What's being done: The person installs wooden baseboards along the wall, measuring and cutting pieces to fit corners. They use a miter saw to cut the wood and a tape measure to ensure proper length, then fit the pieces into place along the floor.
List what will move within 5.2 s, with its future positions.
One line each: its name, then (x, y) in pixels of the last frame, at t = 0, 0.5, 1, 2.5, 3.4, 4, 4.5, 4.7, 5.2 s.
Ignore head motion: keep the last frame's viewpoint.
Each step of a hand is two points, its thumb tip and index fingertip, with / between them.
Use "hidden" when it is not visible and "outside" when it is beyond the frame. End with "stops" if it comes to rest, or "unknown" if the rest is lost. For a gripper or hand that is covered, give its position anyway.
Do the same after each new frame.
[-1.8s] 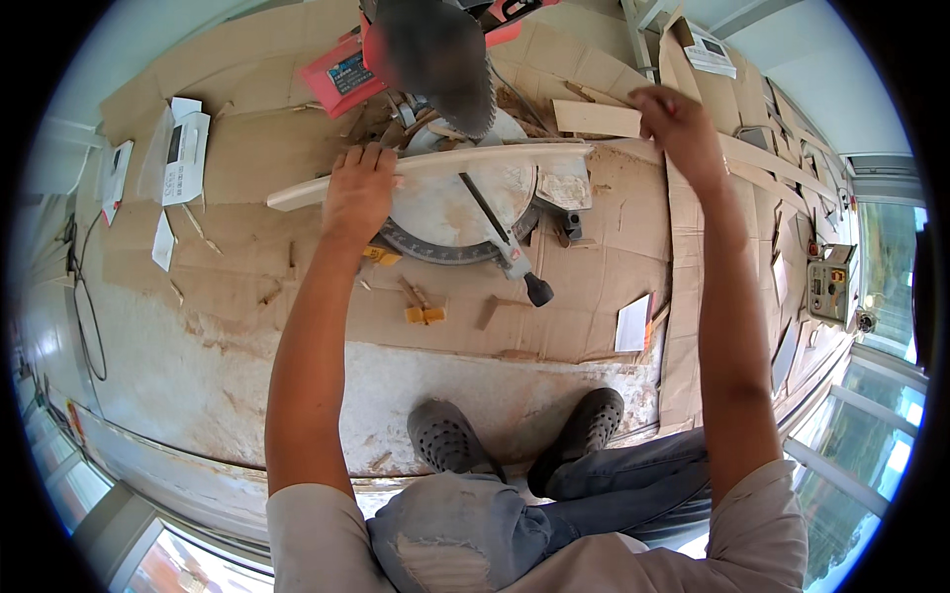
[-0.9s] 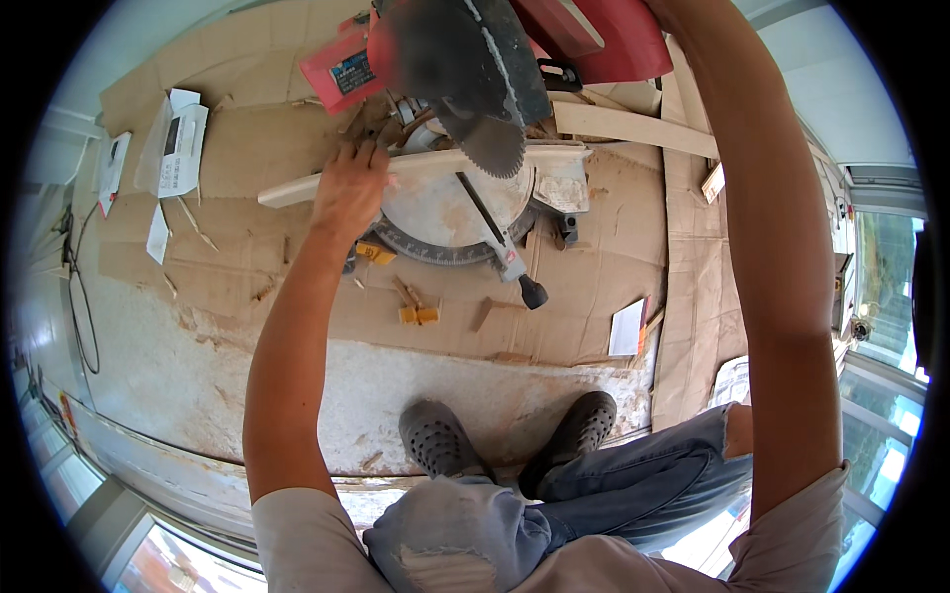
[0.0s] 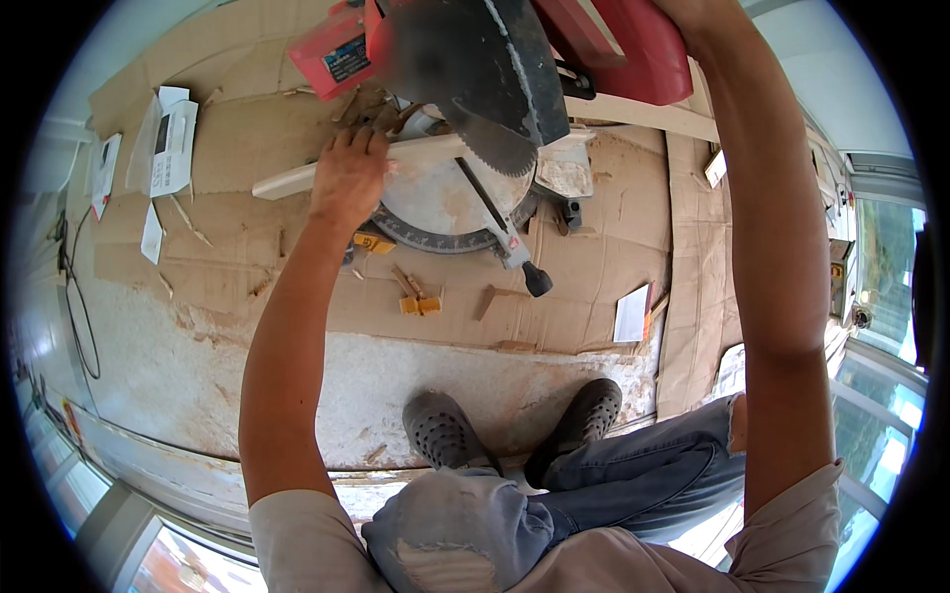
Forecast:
red and black miter saw: (487, 82) (498, 83) (493, 90) (453, 49) (440, 40) (440, 40) (440, 40) (440, 40) (442, 53)
longer wooden baseboard piece: (347, 165) (357, 162) (347, 164) (353, 163) (341, 177) (366, 366) (375, 364) stops
shorter wooden baseboard piece: (555, 138) (566, 139) (578, 137) (526, 136) (549, 148) (510, 333) (407, 172) (416, 140) (414, 149)
left hand: (387, 164)/(377, 146) (390, 164)/(381, 142) (384, 164)/(376, 145) (387, 165)/(376, 149) (367, 184)/(369, 162) (456, 350)/(459, 321) (374, 186)/(376, 168) (362, 171)/(360, 149) (374, 166)/(372, 146)
right hand: outside outside outside outside (606, 168)/(608, 151) (570, 337)/(570, 321) (741, 98)/(726, 102) unknown

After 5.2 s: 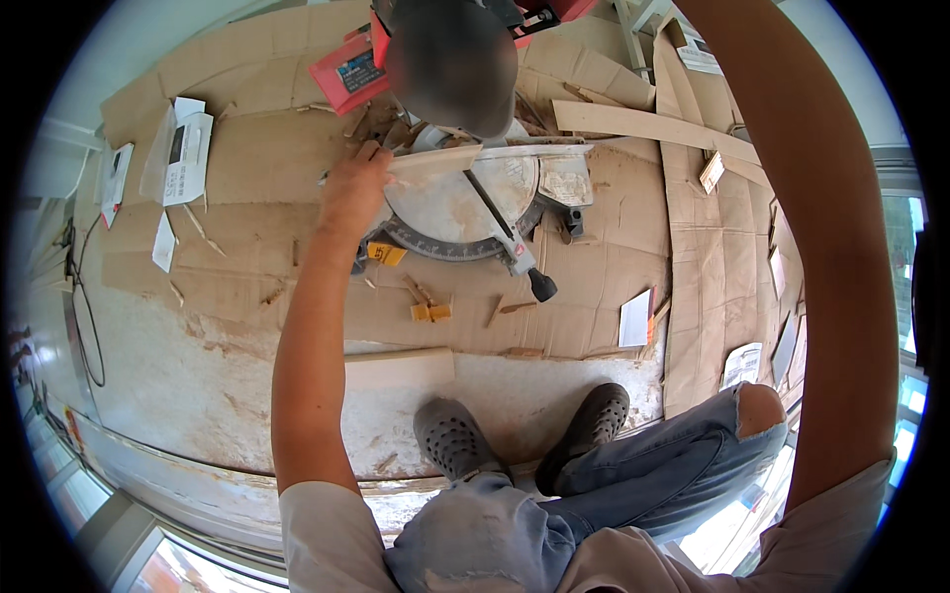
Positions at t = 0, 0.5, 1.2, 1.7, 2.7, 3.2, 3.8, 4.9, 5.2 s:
red and black miter saw: (451, 71) (455, 75) (448, 86) (441, 95) (452, 81) (453, 87) (459, 80) (457, 74) (462, 84)
right hand: outside (584, 222)/(581, 217) (534, 292)/(527, 281) (553, 277)/(546, 267) (534, 285)/(541, 283) (528, 288)/(540, 293) (515, 308)/(531, 298) outside outside

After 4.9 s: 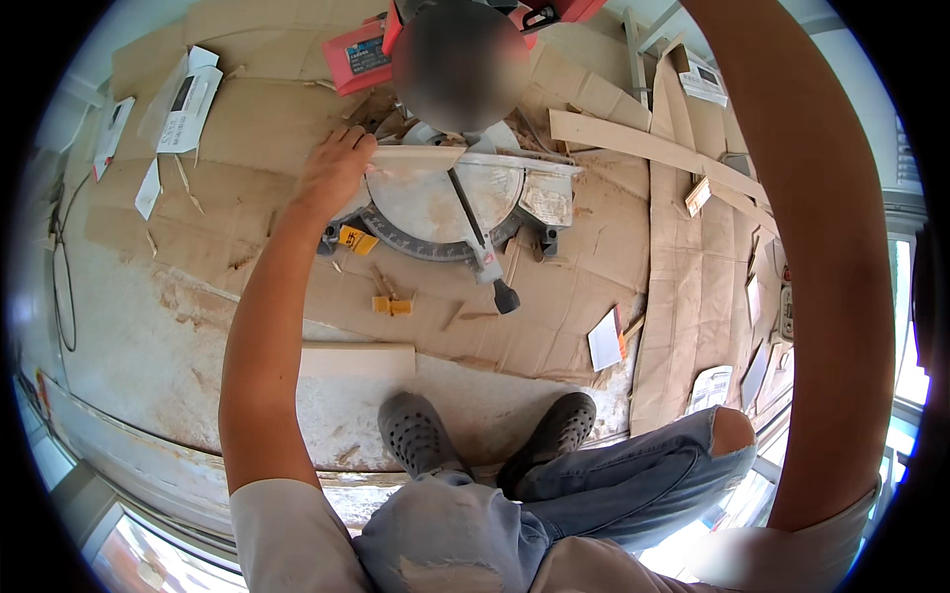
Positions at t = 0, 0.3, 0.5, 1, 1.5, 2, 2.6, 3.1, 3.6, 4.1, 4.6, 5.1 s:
red and black miter saw: (457, 71) (460, 79) (469, 84) (479, 103) (491, 113) (490, 138) (493, 144) (470, 49) (449, 52) (468, 59) stops
longer wooden baseboard piece: (349, 359) (349, 359) (349, 359) (349, 359) (349, 359) (349, 359) (349, 359) (349, 359) (346, 381) (281, 568) hidden hidden
shorter wooden baseboard piece: (407, 157) (404, 158) (401, 158) (401, 158) (404, 159) (400, 157) (406, 157) (362, 308) (364, 361) (260, 515) outside hidden
left hand: (366, 162)/(368, 147) (363, 166)/(363, 149) (368, 165)/(364, 146) (367, 167)/(362, 148) (364, 158)/(365, 146) (362, 160)/(365, 148) (372, 160)/(374, 146) (339, 317)/(330, 299) (335, 394)/(340, 382) (302, 576)/(284, 549) outside outside
right hand: outside outside outside outside outside (602, 104)/(614, 79) (601, 146)/(618, 116) outside outside (722, 303)/(729, 307) (726, 574)/(715, 581) unknown

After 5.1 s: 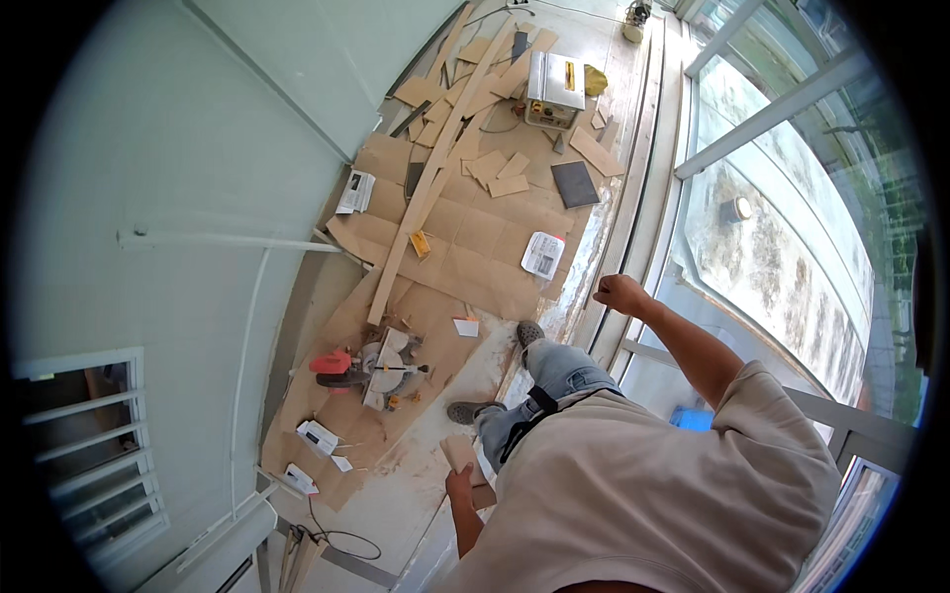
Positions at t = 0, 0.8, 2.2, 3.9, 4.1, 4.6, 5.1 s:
longer wooden baseboard piece: (466, 470) (423, 303) (566, 63) outside outside outside outside
left hand: (467, 463)/(464, 467) (441, 306)/(431, 313) (565, 74)/(554, 81) outside outside outside outside
right hand: (596, 299)/(602, 301) (640, 301)/(642, 304) (704, 103)/(703, 110) outside outside outside outside

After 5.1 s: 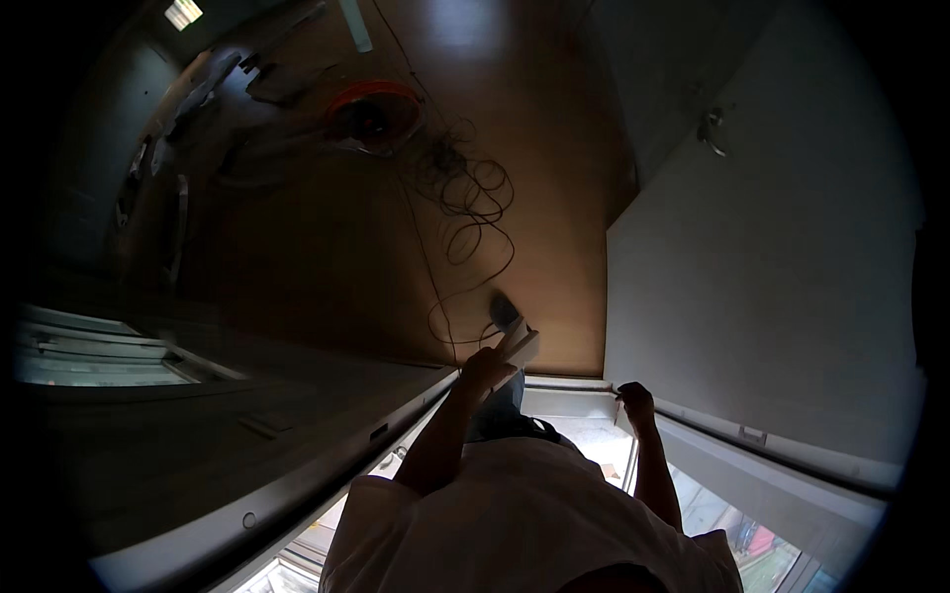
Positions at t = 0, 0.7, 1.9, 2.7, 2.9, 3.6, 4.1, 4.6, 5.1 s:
longer wooden baseboard piece: (500, 353) (419, 326) (251, 271) (229, 240) (222, 241) (214, 236) (209, 233) (164, 240) (213, 274)
shorter wooden baseboard piece: (518, 354) hidden hidden hidden hidden hidden hidden (160, 234) (208, 268)
left hand: (515, 371)/(501, 362) (420, 308)/(415, 322) (244, 264)/(251, 270) (227, 230)/(232, 241) (220, 228)/(226, 238) (169, 240)/(170, 248) (203, 231)/(207, 240) (160, 231)/(162, 238) (210, 265)/(212, 270)
right hand: (620, 401)/(615, 398) (611, 242)/(613, 241) (141, 58)/(140, 57) (138, 81)/(136, 82) (140, 79)/(138, 80) (134, 86)/(134, 86) (95, 168)/(94, 170) (164, 235)/(170, 235) (202, 284)/(208, 285)

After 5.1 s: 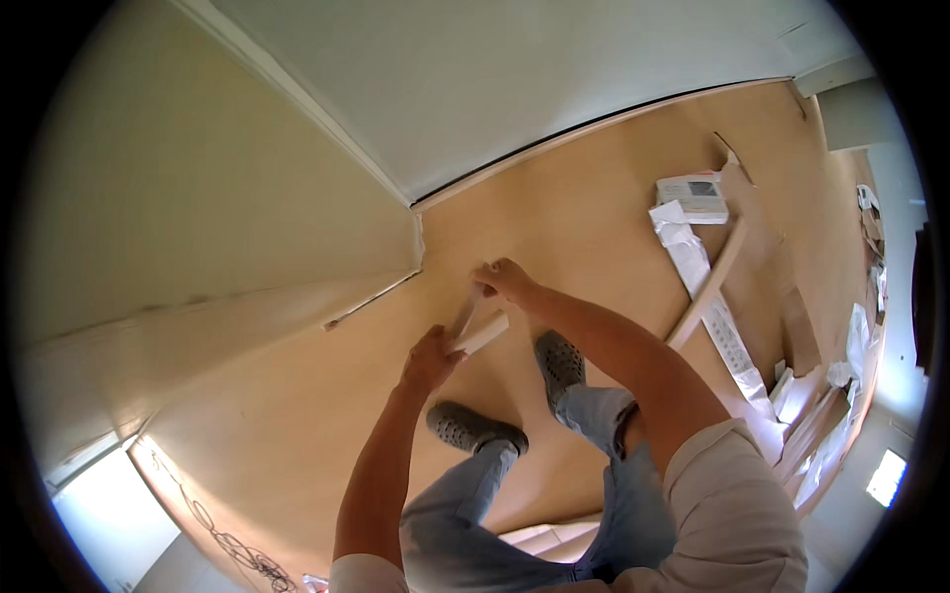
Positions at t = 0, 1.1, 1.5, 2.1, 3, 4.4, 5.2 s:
longer wooden baseboard piece: (460, 323) (464, 294) stops
shorter wooden baseboard piece: (479, 337) (426, 259) (420, 253) stops
left hand: (463, 356)/(453, 343) (429, 275)/(417, 281) (431, 284)/(422, 291) (426, 273)/(417, 284) (423, 272)/(417, 287) (422, 273)/(418, 290) (414, 273)/(426, 284)
right hand: (470, 274)/(479, 270) (450, 239)/(453, 230) (423, 243)/(428, 224) (418, 230)/(424, 226) (413, 220)/(416, 214) (411, 223)/(420, 225) (412, 220)/(418, 222)

